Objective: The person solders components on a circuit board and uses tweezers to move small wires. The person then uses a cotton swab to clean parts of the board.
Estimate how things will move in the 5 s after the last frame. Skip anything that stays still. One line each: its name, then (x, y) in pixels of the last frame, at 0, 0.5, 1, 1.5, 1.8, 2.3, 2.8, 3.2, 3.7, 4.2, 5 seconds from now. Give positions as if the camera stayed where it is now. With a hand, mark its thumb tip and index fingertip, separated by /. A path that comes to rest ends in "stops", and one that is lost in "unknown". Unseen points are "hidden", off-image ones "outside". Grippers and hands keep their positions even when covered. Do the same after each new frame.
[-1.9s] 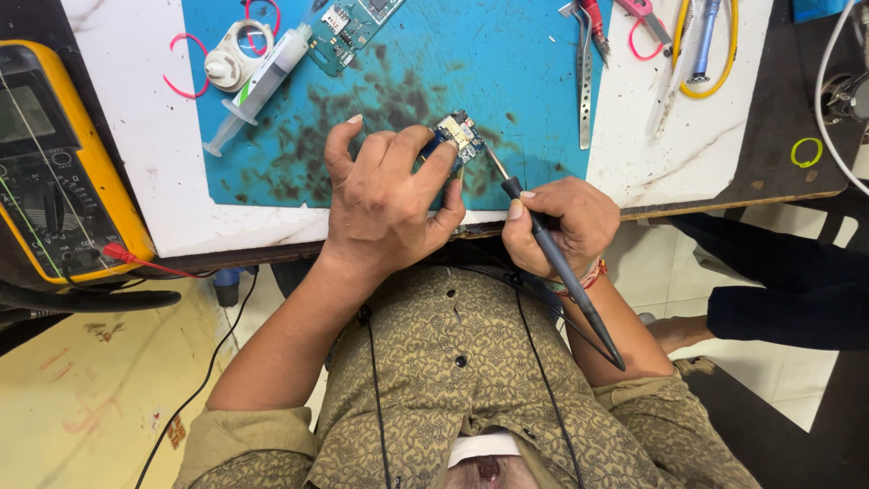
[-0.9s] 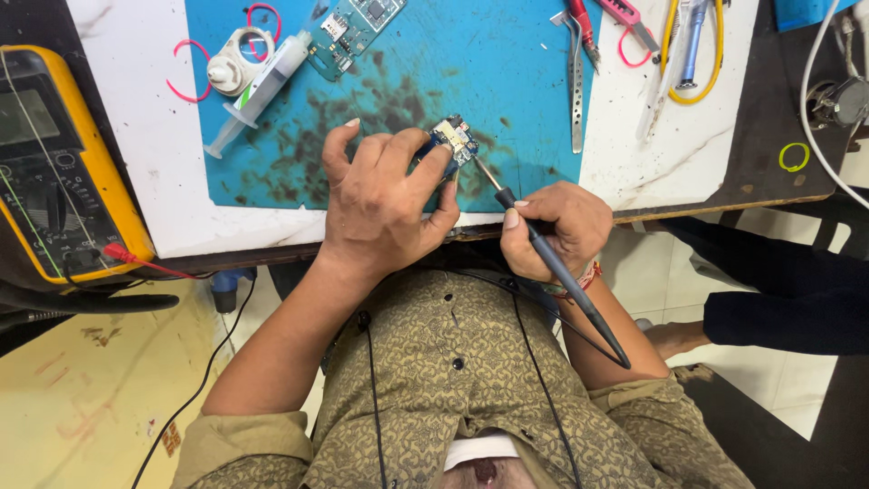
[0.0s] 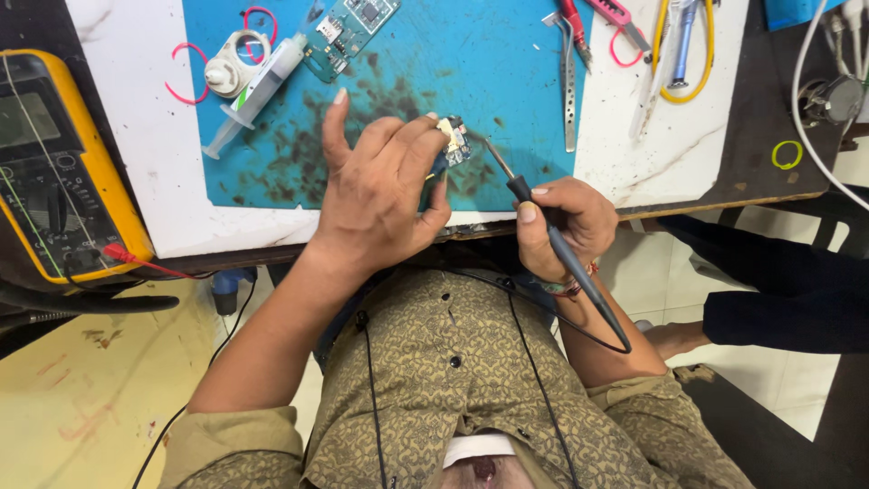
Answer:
gray soldering iron: (558, 244) (584, 219) (583, 245) (569, 257) (567, 256) (566, 254) (565, 253) (565, 254) (564, 255) (573, 255) (572, 249)
blue circuit board: (437, 148) (438, 143) (437, 136) (437, 132) (437, 132) (436, 132) (436, 132) (437, 131) (436, 133) (438, 133) (455, 147)
left hand: (443, 182)/(443, 130) (432, 187)/(436, 117) (410, 162)/(434, 113) (437, 209)/(443, 188) (438, 208)/(440, 189) (438, 209)/(440, 188) (439, 210)/(439, 189) (439, 210)/(439, 188) (439, 209)/(439, 189) (438, 208)/(434, 196) (440, 180)/(452, 119)
right hand: (530, 201)/(544, 193) (555, 201)/(564, 172) (550, 207)/(547, 198) (516, 203)/(524, 210) (512, 201)/(521, 207) (511, 200)/(520, 206) (510, 201)/(520, 207) (510, 202)/(519, 207) (509, 202)/(520, 208) (526, 206)/(533, 210) (537, 205)/(553, 190)

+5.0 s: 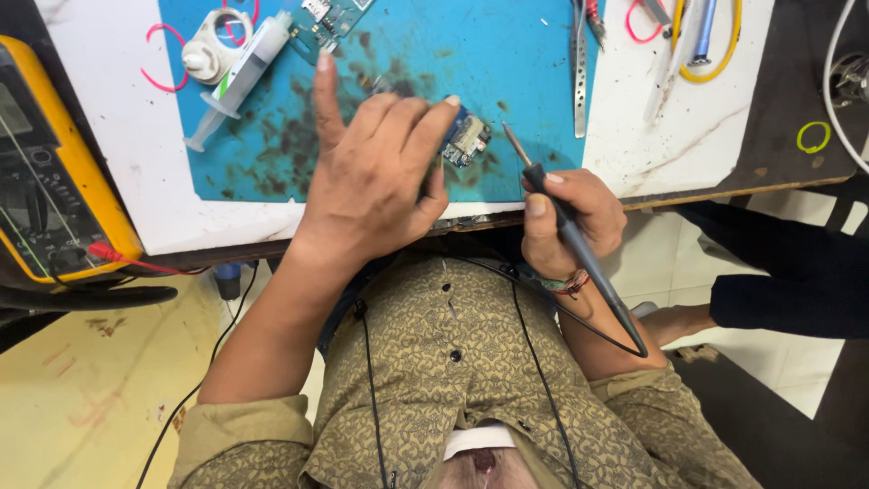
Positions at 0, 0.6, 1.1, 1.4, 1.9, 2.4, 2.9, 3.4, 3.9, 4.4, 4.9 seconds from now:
gray soldering iron: (573, 239) (552, 241) stops
blue circuit board: (449, 130) (420, 137) stops
left hand: (434, 165)/(446, 100) (430, 175)/(432, 146) stops
right hand: (537, 192)/(554, 177) (505, 185)/(516, 179) (496, 180)/(507, 174) (500, 185)/(509, 176) stops

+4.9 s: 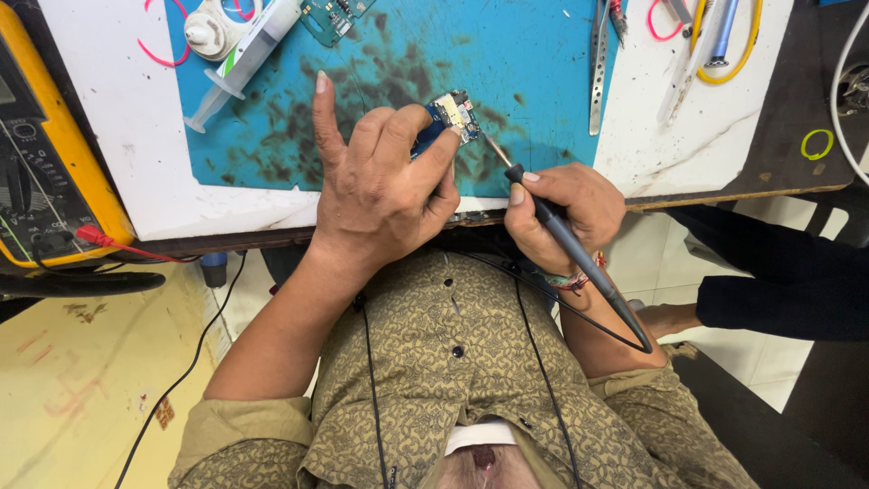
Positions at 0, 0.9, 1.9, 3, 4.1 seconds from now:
gray soldering iron: (566, 239) (565, 238) (566, 240) (568, 239) (528, 291)
left hand: (444, 163)/(446, 138) (444, 163)/(446, 137) (444, 165)/(446, 138) (443, 165)/(445, 138) (445, 261)/(459, 243)
right hand: (519, 183)/(529, 177) (517, 181)/(527, 177) (518, 182)/(530, 175) (520, 181)/(531, 174) (463, 242)/(481, 224)

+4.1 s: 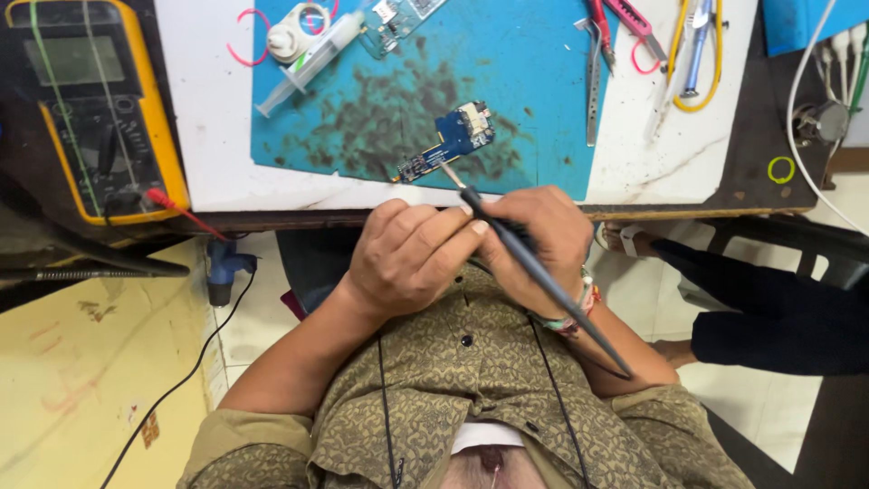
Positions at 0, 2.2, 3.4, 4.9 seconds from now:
blue circuit board: (447, 143) (447, 143) (461, 147) (475, 143)
curved metal tweezers: (595, 84) (595, 84) (601, 116) (565, 154)
left hand: (460, 241)/(475, 219) (71, 88)/(1, 39) (457, 179)/(456, 118) (479, 168)/(486, 104)
right hand: (477, 225)/(493, 207) (581, 126)/(612, 104) (601, 132)/(617, 127) (543, 150)/(552, 142)

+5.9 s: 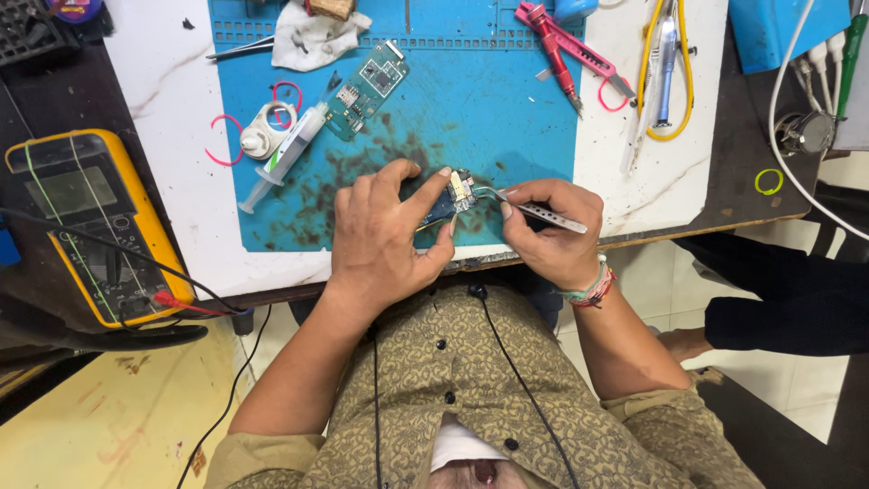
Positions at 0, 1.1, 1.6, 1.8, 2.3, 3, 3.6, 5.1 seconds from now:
left hand: (449, 230)/(445, 173) (448, 229)/(445, 172) (448, 228)/(445, 171) (448, 229)/(444, 170) (447, 229)/(444, 170) (447, 230)/(443, 171) (447, 228)/(444, 171) (453, 211)/(447, 175)

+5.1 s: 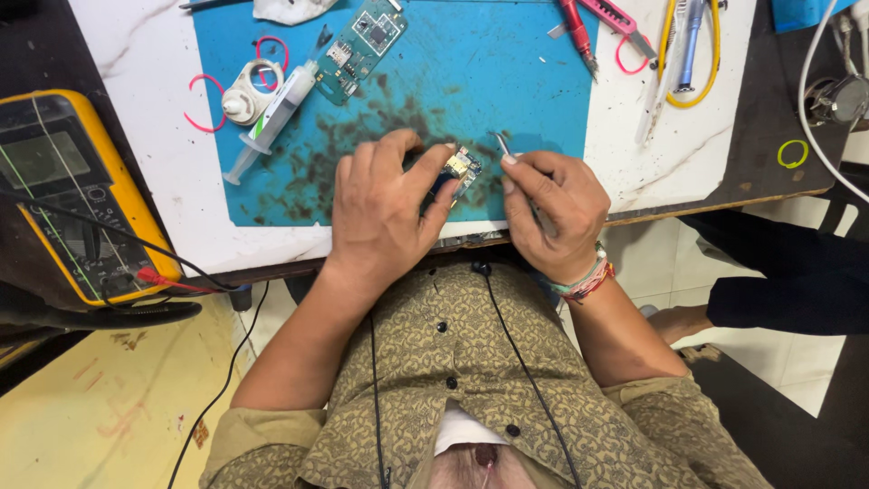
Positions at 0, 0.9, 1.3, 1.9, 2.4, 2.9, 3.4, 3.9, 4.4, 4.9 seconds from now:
curved metal tweezers: (524, 190) (517, 210) (516, 209) (515, 209) (520, 213) (519, 210) (518, 210) (519, 210) (515, 210) (519, 216)
right hand: (508, 178)/(507, 158) (505, 199)/(508, 191) (505, 200)/(506, 191) (501, 197)/(505, 189) (508, 197)/(511, 191) (506, 198)/(509, 189) (507, 198)/(509, 189) (508, 198)/(509, 192) stops

